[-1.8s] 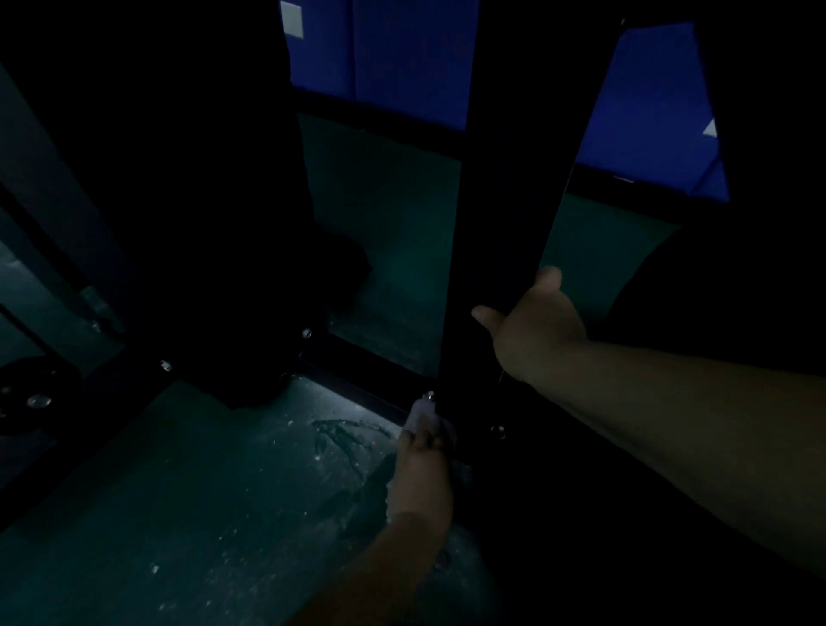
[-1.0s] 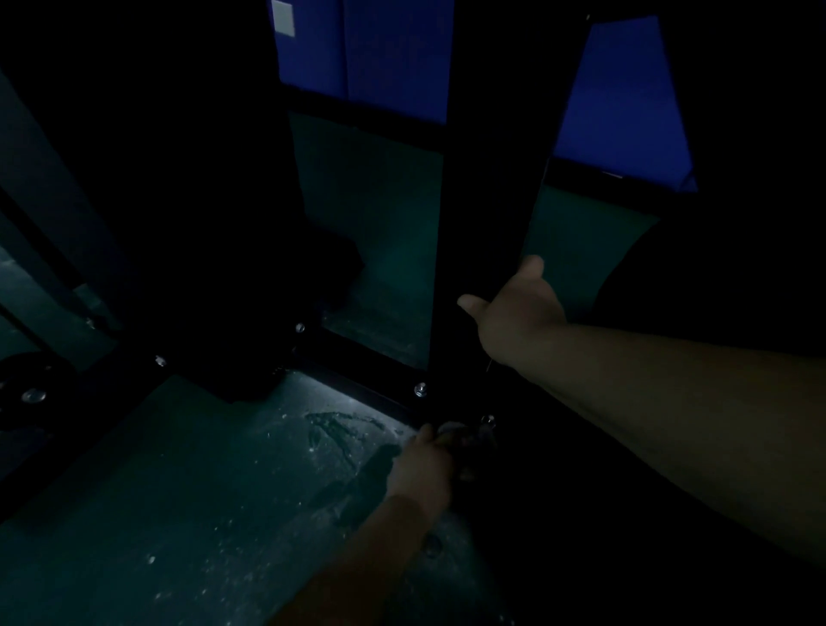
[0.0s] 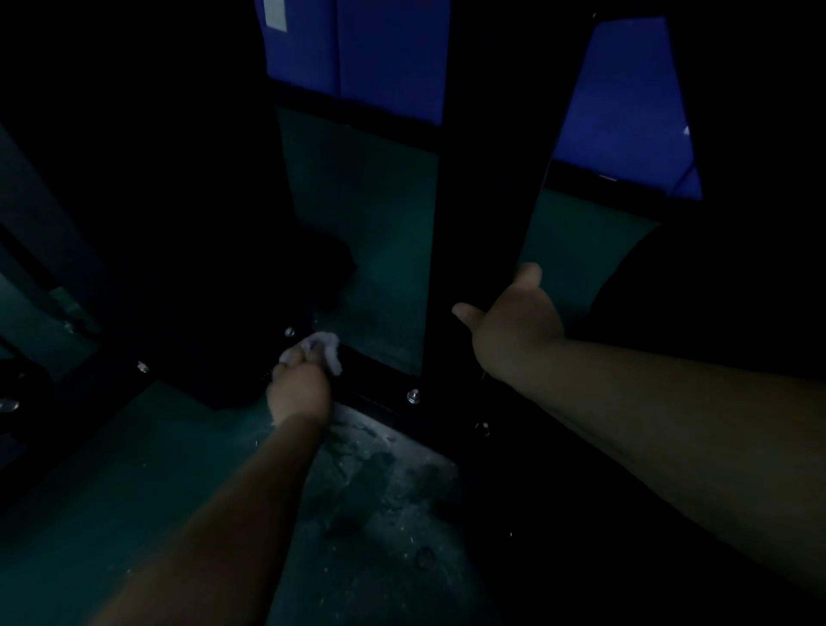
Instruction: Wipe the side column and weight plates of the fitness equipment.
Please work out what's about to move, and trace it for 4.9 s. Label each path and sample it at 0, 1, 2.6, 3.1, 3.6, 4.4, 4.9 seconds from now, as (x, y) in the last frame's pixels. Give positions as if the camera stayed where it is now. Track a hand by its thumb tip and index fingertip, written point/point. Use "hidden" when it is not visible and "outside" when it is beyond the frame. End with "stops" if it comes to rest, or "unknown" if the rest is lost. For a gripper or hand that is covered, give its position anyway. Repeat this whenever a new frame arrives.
grey cleaning rag: (316, 352) (385, 288) (518, 291) (602, 14) outside hidden hidden
left hand: (322, 370)/(314, 341) (375, 285)/(381, 239) (571, 303)/(502, 279) unknown
right hand: (456, 296)/(501, 281) (461, 296)/(500, 280) outside (780, 166)/outside (788, 155)/outside unknown

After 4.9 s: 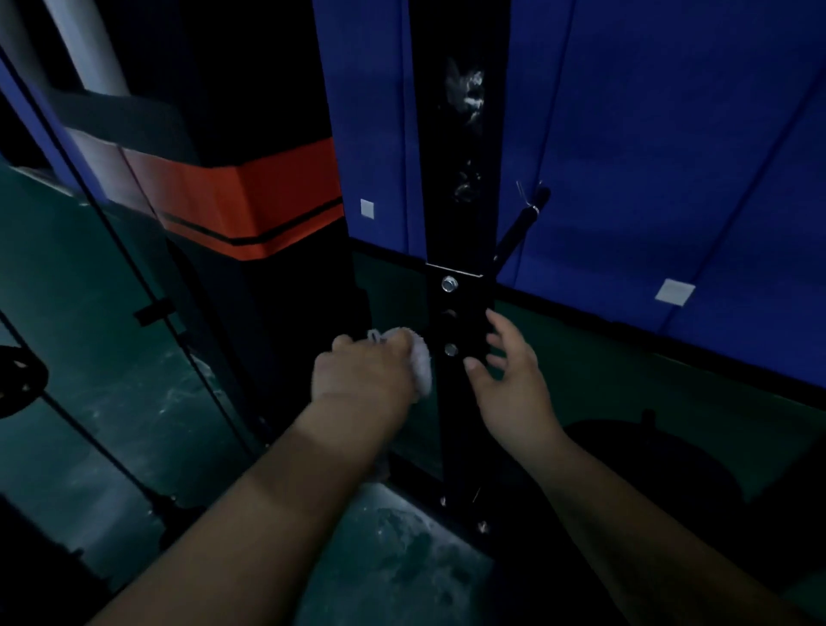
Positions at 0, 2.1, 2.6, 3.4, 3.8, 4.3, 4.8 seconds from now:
grey cleaning rag: (410, 359) (443, 219) (464, 200) (388, 274) (408, 302) (492, 312) (490, 231)
left hand: (401, 371)/(400, 335) (446, 239)/(422, 195) (474, 225)/(435, 180) (375, 266)/(364, 253) (398, 300)/(387, 282) (482, 331)/(475, 321) (488, 242)/(447, 198)
right hand: (469, 356)/(488, 308) (518, 257)/(495, 186) (530, 221)/(496, 155) (496, 239)/(489, 185) (492, 231)/(478, 206) (506, 245)/(479, 212) (500, 198)/(488, 176)

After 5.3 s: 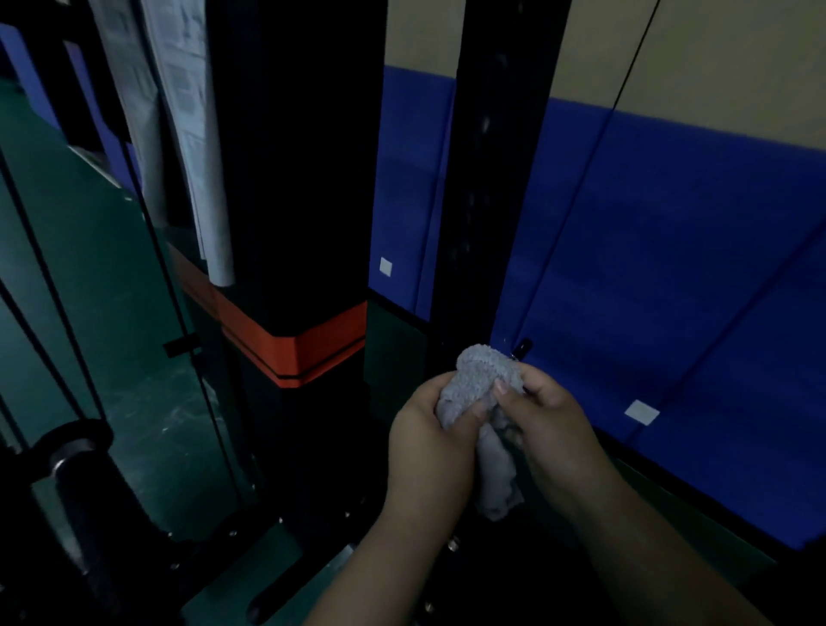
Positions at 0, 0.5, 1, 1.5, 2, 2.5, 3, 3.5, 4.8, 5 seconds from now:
grey cleaning rag: (483, 407) (478, 289) (450, 125) (468, 139) (480, 172) (460, 232) (451, 300) (439, 350) outside outside
left hand: (483, 401)/(479, 373) (491, 288)/(480, 278) (424, 55)/(450, 72) (468, 154)/(480, 151) (483, 197)/(482, 174) (441, 256)/(469, 215) (442, 311)/(458, 282) (429, 361)/(446, 347) outside outside
right hand: (495, 380)/(480, 364) (496, 306)/(470, 286) (528, 178)/(535, 143) (532, 171)/(540, 106) (519, 202)/(536, 139) (514, 255)/(514, 208) (498, 255)/(512, 209) (499, 260)/(507, 217) outside outside

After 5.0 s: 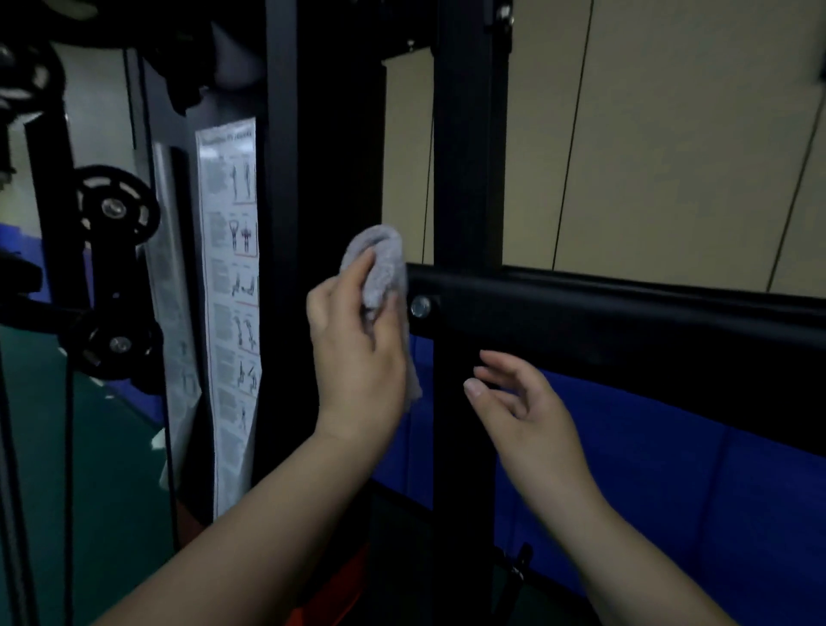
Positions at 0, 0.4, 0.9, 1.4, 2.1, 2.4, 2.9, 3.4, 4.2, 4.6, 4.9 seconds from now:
grey cleaning rag: (382, 287) (394, 295) (390, 275) (537, 283) (572, 354) (498, 487) outside hidden hidden hidden hidden
left hand: (384, 289)/(370, 244) (397, 260)/(397, 238) (401, 252)/(415, 247) (539, 284)/(563, 259) (615, 391)/(661, 376) (501, 503)/(512, 453) outside unknown
right hand: (466, 379)/(480, 346) (492, 375)/(502, 325) (570, 286)/(562, 237) (606, 271)/(567, 254) (655, 370)/(604, 332) (685, 515)/(638, 463) outside unknown

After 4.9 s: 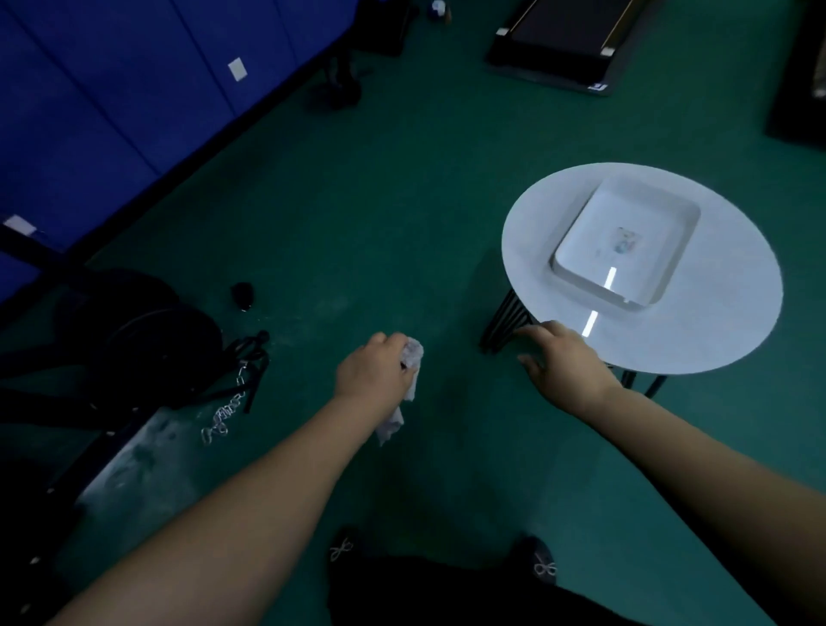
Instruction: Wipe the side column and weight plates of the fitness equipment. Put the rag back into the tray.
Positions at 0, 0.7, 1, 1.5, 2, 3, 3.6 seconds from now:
grey cleaning rag: (404, 378) (552, 267) (591, 239) (649, 238) (647, 233) (644, 242) (653, 230)
left hand: (414, 359)/(405, 338) (560, 247)/(550, 234) (594, 222)/(580, 211) (639, 227)/(617, 221) (645, 227)/(614, 223) (638, 253)/(619, 241) (658, 248)/(628, 236)
right hand: (522, 355)/(519, 330) (650, 249)/(639, 232) (669, 223)/(658, 210) (687, 197)/(666, 192) (673, 207)/(656, 194) (671, 208)/(653, 196) (672, 213)/(653, 200)

